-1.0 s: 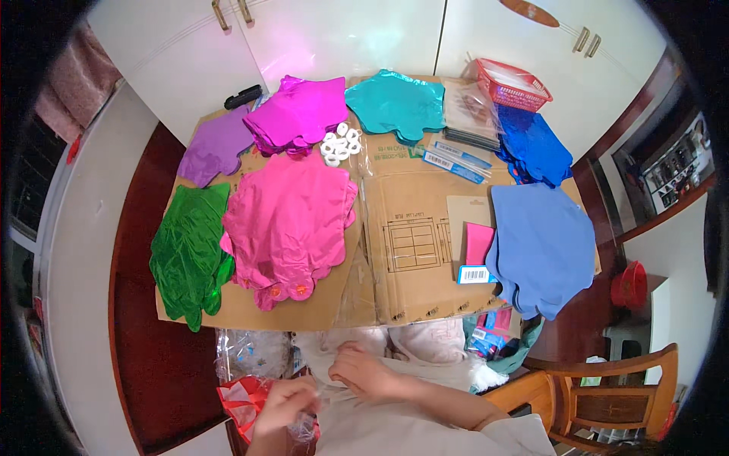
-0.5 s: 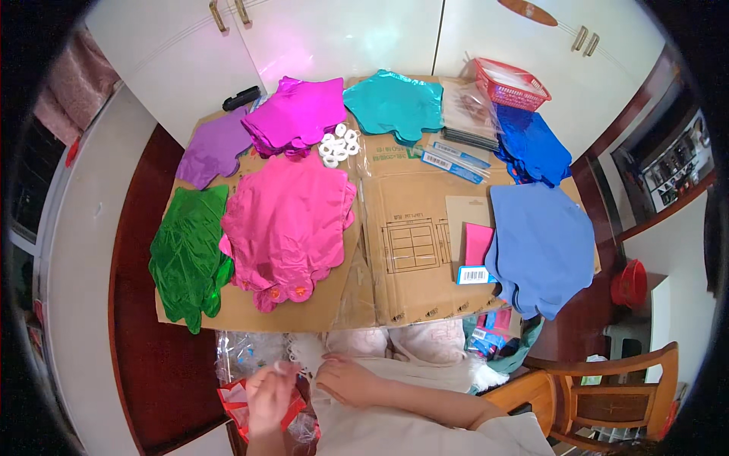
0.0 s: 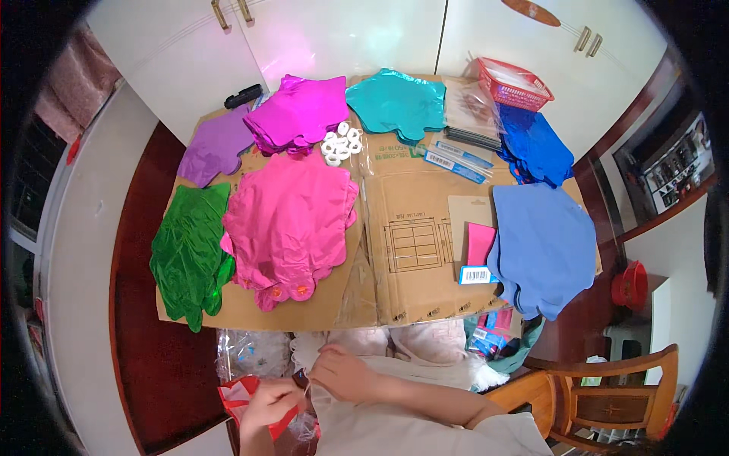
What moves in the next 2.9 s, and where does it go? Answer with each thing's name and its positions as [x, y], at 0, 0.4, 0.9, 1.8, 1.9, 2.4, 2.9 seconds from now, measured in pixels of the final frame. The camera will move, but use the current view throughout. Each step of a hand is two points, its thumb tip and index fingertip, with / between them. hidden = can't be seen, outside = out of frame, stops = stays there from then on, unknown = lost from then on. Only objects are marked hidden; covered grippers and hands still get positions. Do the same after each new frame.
white ribbon: [305, 393] [298, 391] [268, 352] [288, 366] [313, 400] [296, 387] [308, 365]
left hand: [296, 391]/[303, 393] [291, 388]/[297, 388] [258, 362]/[262, 349] [286, 371]/[294, 369] [297, 398]/[306, 397] [289, 401]/[299, 387] [314, 382]/[318, 369]
right hand: [317, 385]/[314, 378] [321, 381]/[315, 375] [319, 382]/[318, 380] [329, 410]/[325, 406] [333, 390]/[329, 385] [339, 378]/[341, 378] [352, 403]/[352, 401]

